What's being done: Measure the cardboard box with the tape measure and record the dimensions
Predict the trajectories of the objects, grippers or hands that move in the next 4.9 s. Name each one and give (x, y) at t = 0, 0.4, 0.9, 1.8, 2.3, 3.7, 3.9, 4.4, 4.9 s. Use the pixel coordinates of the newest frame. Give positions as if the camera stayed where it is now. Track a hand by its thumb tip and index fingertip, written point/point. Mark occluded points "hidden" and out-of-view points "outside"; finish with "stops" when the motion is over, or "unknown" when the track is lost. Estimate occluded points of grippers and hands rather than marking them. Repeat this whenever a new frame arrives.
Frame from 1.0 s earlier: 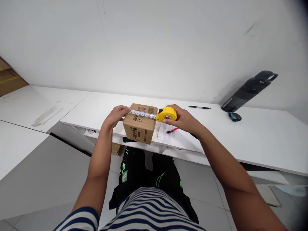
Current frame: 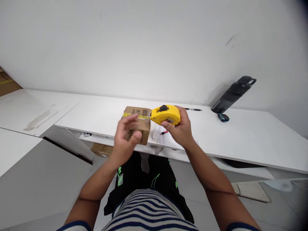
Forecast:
yellow tape measure: (166, 115) (159, 157) (161, 157) (161, 161) (161, 160) (162, 161) (162, 160) (157, 157) (154, 149)
red pen: (165, 132) (165, 132) (183, 128) (181, 132) (182, 132) (183, 131) (182, 133) (166, 130) (166, 130)
left hand: (141, 133)/(137, 116) (167, 166)/(168, 147) (160, 161)/(164, 154) (160, 161)/(161, 157) (160, 161)/(161, 156) (160, 161)/(161, 157) (161, 162)/(162, 157) (165, 173)/(163, 146) (145, 153)/(143, 141)
right hand: (161, 125)/(166, 110) (175, 140)/(164, 133) (173, 124)/(172, 127) (168, 130)/(169, 137) (169, 129)/(170, 136) (171, 129)/(172, 135) (171, 127)/(170, 133) (171, 126)/(171, 119) (152, 157)/(151, 141)

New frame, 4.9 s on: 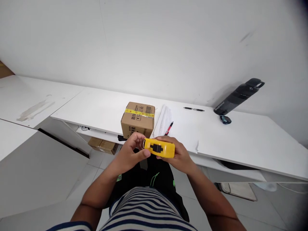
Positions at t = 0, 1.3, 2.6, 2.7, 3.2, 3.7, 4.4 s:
yellow tape measure: (159, 148) (166, 112) (140, 130) (139, 131) (139, 131) (162, 122) (152, 110)
small cardboard box: (138, 120) (138, 120) (138, 120) (138, 120) (138, 120) (141, 123) (132, 122)
right hand: (156, 157)/(156, 140) (165, 118)/(168, 104) (128, 135)/(138, 121) (128, 136)/(138, 121) (130, 136)/(139, 121) (153, 128)/(172, 114) (147, 117)/(159, 103)

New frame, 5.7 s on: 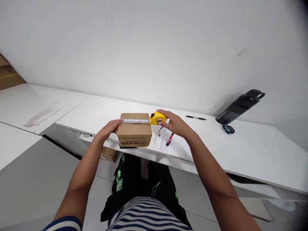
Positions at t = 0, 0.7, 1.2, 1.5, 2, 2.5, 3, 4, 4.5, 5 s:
left hand: (124, 120)/(124, 125) (124, 120)/(125, 125) (124, 120)/(124, 125) (123, 120)/(124, 125) (124, 120)/(124, 125) (123, 121)/(123, 126) (123, 121)/(124, 126) (123, 120)/(123, 126) (123, 120)/(120, 127) (149, 176)/(146, 151)

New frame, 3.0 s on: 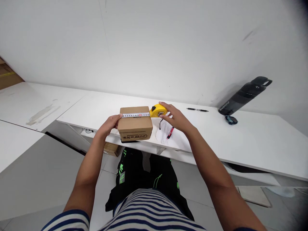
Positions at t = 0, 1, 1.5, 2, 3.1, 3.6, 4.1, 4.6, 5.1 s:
yellow tape measure: (158, 110) (160, 111) (159, 111) hidden (157, 161) (167, 153) stops
red pen: (171, 132) (171, 132) (171, 132) (171, 132) (171, 132) (170, 129) (185, 137) stops
left hand: (123, 115)/(123, 120) (122, 114)/(122, 121) (123, 114)/(120, 121) (149, 167)/(146, 144) (166, 173)/(160, 152) (169, 161)/(165, 151) (169, 157)/(166, 149) stops

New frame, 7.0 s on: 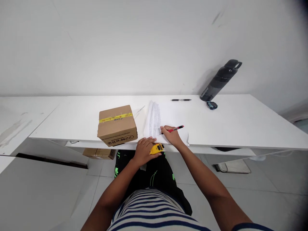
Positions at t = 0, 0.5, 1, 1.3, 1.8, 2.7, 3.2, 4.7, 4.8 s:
yellow tape measure: (157, 148) (134, 152) (126, 163) (122, 160) (148, 108) (139, 112) (139, 110) (120, 148) (119, 141)
small cardboard box: (117, 125) (117, 125) (117, 125) (117, 125) (117, 125) (117, 125) (119, 129) (113, 134) (113, 134)
red pen: (173, 130) (147, 126) stops
left hand: (161, 155)/(156, 145) (134, 164)/(137, 138) (110, 161)/(124, 149) (91, 157)/(104, 151) (73, 126)/(71, 126) (101, 120)/(97, 117) (101, 119)/(106, 114) (118, 111)/(113, 114) (118, 113)/(113, 116)
right hand: (161, 127)/(163, 134) (156, 132)/(150, 124) (126, 169)/(123, 151) (123, 163)/(123, 149) (147, 113)/(150, 100) (139, 117)/(141, 103) (140, 116)/(142, 102) (107, 158)/(111, 141) (108, 151)/(112, 136)

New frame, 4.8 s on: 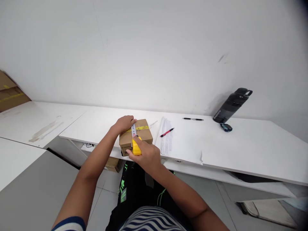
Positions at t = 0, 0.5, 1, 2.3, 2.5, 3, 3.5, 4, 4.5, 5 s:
yellow tape measure: (137, 146) (152, 136) (165, 118) (149, 115) (150, 115) (150, 115) (142, 116) (149, 114) (150, 123) (157, 153)
small cardboard box: (136, 135) (136, 135) (133, 132) stops
left hand: (138, 122)/(133, 124) (136, 119)/(136, 120) (131, 141)/(126, 129) (123, 129)/(119, 123) (119, 123)/(121, 125) (125, 118)/(125, 120) (120, 117)/(116, 127) (123, 121)/(118, 123) (118, 121)/(107, 118) (148, 152)/(143, 139)
right hand: (129, 151)/(133, 139) (150, 144)/(155, 130) (163, 117)/(169, 110) (150, 121)/(147, 111) (149, 120)/(146, 111) (149, 120)/(146, 111) (144, 122)/(139, 111) (150, 120)/(144, 110) (151, 125)/(146, 119) (153, 159)/(163, 147)

